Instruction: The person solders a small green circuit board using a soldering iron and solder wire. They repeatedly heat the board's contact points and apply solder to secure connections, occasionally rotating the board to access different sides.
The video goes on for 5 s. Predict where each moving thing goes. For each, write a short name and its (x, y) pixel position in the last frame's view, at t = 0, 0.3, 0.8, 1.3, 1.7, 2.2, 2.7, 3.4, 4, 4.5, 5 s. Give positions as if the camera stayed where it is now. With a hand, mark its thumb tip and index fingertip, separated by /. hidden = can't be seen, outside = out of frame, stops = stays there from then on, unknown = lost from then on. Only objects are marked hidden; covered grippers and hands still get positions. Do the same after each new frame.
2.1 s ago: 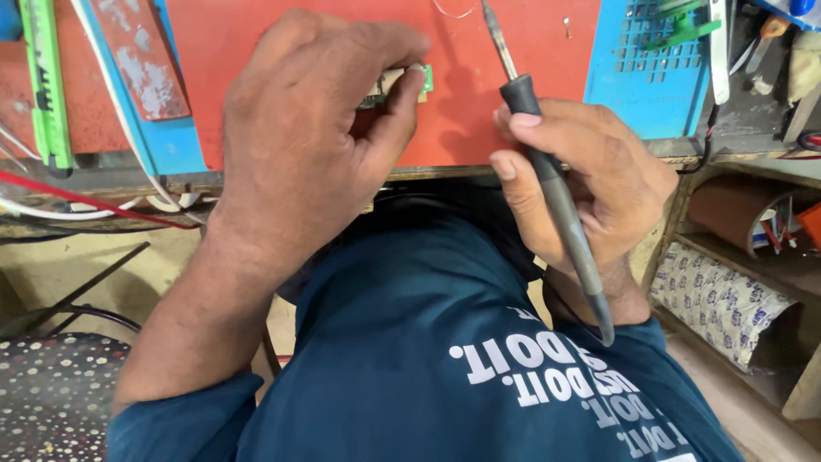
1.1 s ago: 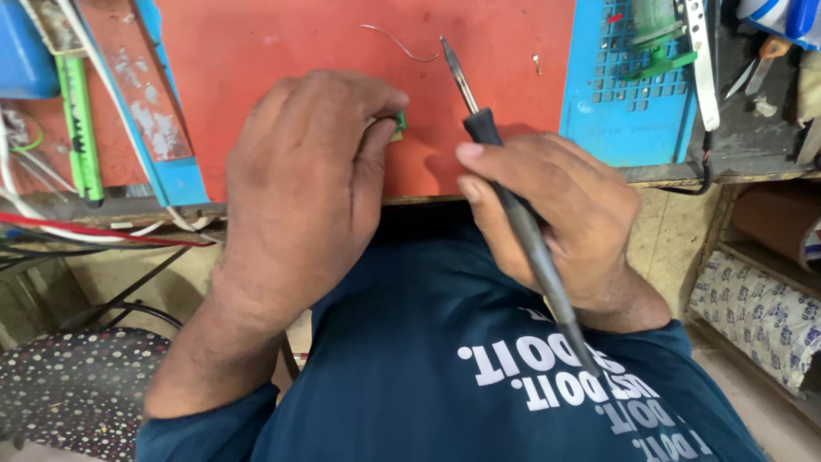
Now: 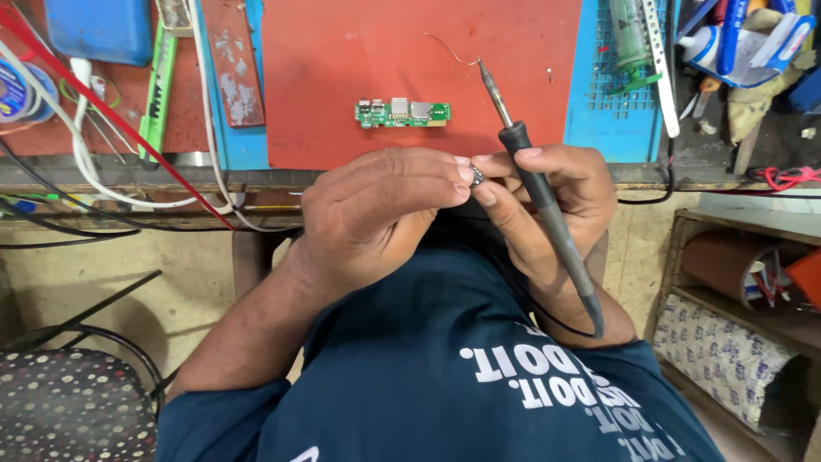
soldering iron: (540, 193) (540, 193) (540, 196) (541, 191) (544, 190) (546, 192) (548, 194) (541, 227) (609, 238) (616, 230) (586, 212)
small green circuit board: (403, 113) (403, 113) (403, 113) (403, 113) (403, 113) (403, 113) (403, 113) (403, 113) (403, 113) (443, 169) (469, 206)
tiny black component: (476, 176) (473, 179) (471, 178) (473, 171) (475, 180) (479, 186) (480, 184) (476, 215) (541, 218) (547, 218) hidden
left hand: (445, 183)/(452, 186) (455, 190)/(444, 161) (453, 188)/(416, 116) (460, 186)/(428, 112) (460, 186)/(441, 119) (464, 194)/(440, 126) (466, 198)/(439, 126) (460, 224)/(443, 170) (416, 151)/(409, 121) (455, 177)/(457, 159) (494, 211)/(501, 188)
right hand: (489, 191)/(526, 164) (486, 190)/(530, 163) (488, 191)/(528, 161) (490, 185)/(532, 152) (493, 183)/(527, 157) (504, 179)/(526, 158) (505, 180)/(528, 160) (499, 214)/(533, 184) (552, 225)/(612, 207) (555, 221)/(615, 191) (525, 203)/(581, 179)

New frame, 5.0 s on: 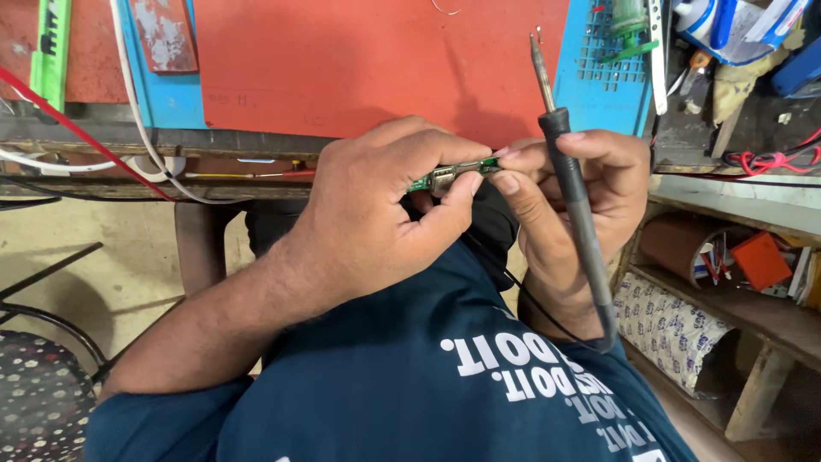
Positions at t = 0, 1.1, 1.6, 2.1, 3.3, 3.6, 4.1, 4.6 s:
small green circuit board: (446, 176) (438, 177) (427, 186) (442, 167) (503, 181) (504, 179) (509, 177) (503, 173)
left hand: (474, 181)/(482, 155) (470, 183)/(475, 164) (464, 184)/(468, 171) (473, 163)/(479, 154) (468, 144)/(482, 131) (467, 143)/(480, 127) (468, 147)/(476, 121) (465, 147)/(472, 124)
right hand: (507, 174)/(569, 147) (497, 164)/(555, 129) (492, 176)/(564, 146) (497, 176)/(565, 144) (509, 193)/(587, 139) (513, 175)/(576, 135) (518, 168)/(578, 136) (516, 168)/(570, 140)

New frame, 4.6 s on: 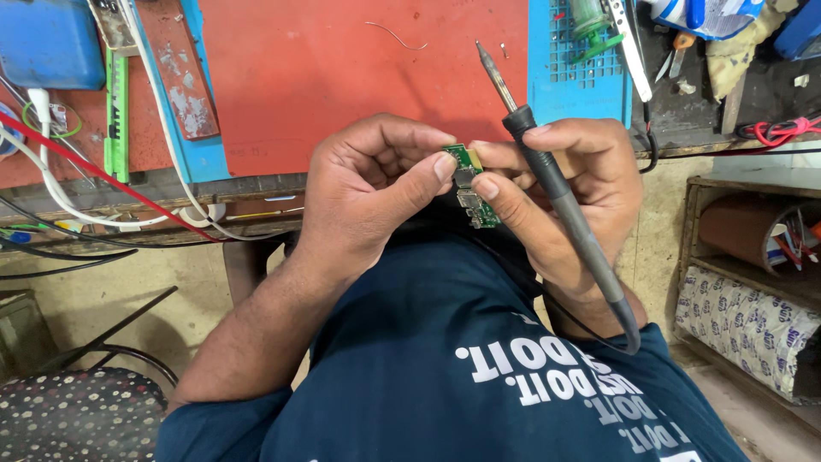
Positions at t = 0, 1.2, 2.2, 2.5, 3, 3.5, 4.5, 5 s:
soldering iron: (554, 184) (536, 182) (537, 175) (623, 166) (589, 168) (556, 174) stops
small green circuit board: (471, 186) (482, 179) (477, 172) (459, 160) (432, 85) (442, 93) (443, 103) (439, 104)
left hand: (439, 166)/(444, 145) (443, 174)/(443, 159) (442, 163)/(438, 151) (416, 136)/(411, 129) (392, 51)/(393, 45) (413, 67)/(405, 53) (420, 77)/(415, 65) (422, 77)/(417, 67)
right hand: (494, 178)/(536, 146) (461, 180)/(523, 126) (465, 178)/(520, 114) (581, 163)/(626, 97) (557, 153)/(592, 118) (499, 141)/(519, 112) (485, 140)/(497, 130) (486, 140)/(495, 127)

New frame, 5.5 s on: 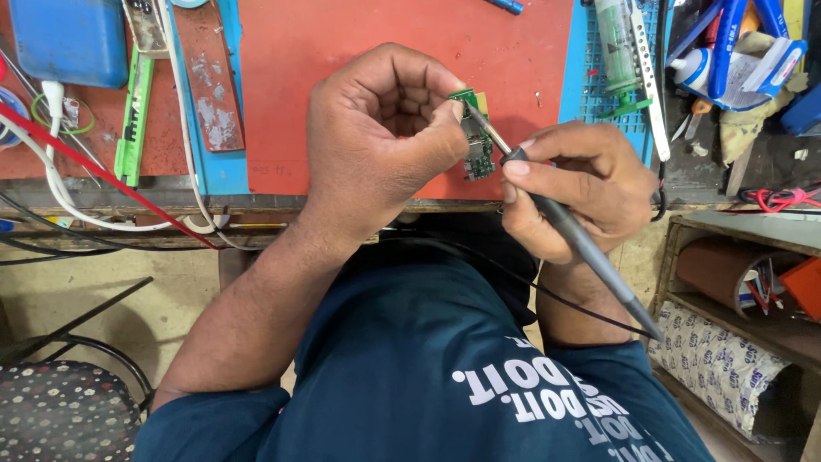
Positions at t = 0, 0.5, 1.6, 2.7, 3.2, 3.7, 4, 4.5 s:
right hand: (507, 183)/(518, 166) (516, 177)/(539, 157) (511, 178)/(531, 156) (515, 179)/(536, 158) (510, 175)/(533, 153) (500, 174)/(524, 155) stops

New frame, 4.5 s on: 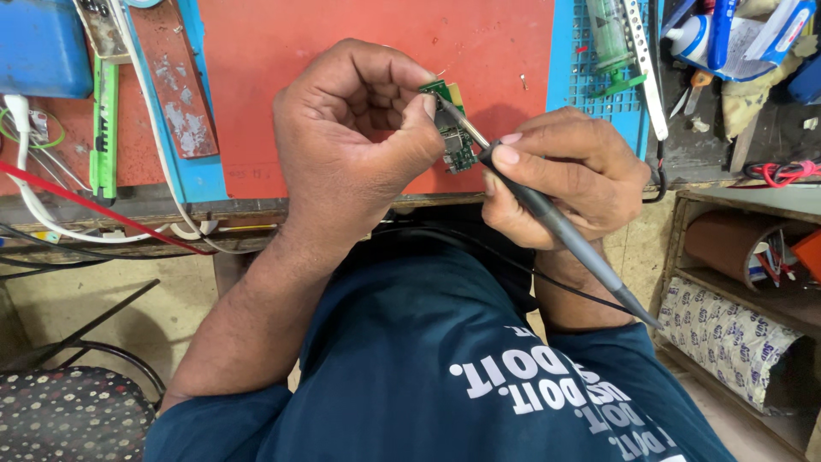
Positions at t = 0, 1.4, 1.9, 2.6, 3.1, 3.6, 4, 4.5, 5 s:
soldering iron: (541, 209) (544, 199) (566, 205) (577, 210) (589, 204) (560, 245) stops
small green circuit board: (450, 127) (458, 172) (467, 171) (445, 201) (435, 174) (438, 155) stops
left hand: (431, 100)/(420, 93) (441, 154)/(431, 128) (469, 206)/(458, 132) (459, 219)/(475, 181) (437, 195)/(457, 141) (428, 138)/(433, 122) (439, 137)/(429, 139) unknown
right hand: (482, 172)/(507, 154) (481, 186)/(532, 144) (491, 181)/(556, 139) (500, 198)/(560, 157) (541, 179)/(576, 127) (509, 216)/(512, 195) (499, 214)/(489, 201) (492, 212)/(490, 202) (508, 212)/(513, 198)

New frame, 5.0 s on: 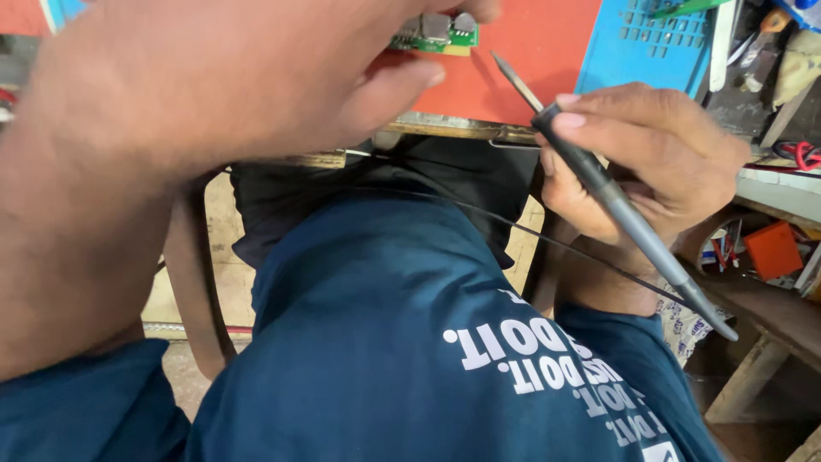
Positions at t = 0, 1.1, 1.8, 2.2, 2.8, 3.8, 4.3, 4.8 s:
soldering iron: (603, 190) (614, 44) (587, 125) (578, 140) (577, 174) (576, 169) (598, 163) (613, 156)
small green circuit board: (421, 35) (460, 73) (438, 34) (438, 48) (445, 70) stops
left hand: (427, 54)/(427, 16) (446, 20)/outside outside (409, 16)/outside (419, 37)/(397, 14) (421, 36)/(392, 26) (422, 39)/(397, 31) (422, 42)/(398, 34)
right hand: (542, 137)/(565, 116) (492, 14)/outside (515, 84)/(565, 52) (498, 95)/(530, 48) (502, 116)/(506, 76) (497, 107)/(499, 70) (512, 111)/(512, 69) (513, 98)/(513, 59)

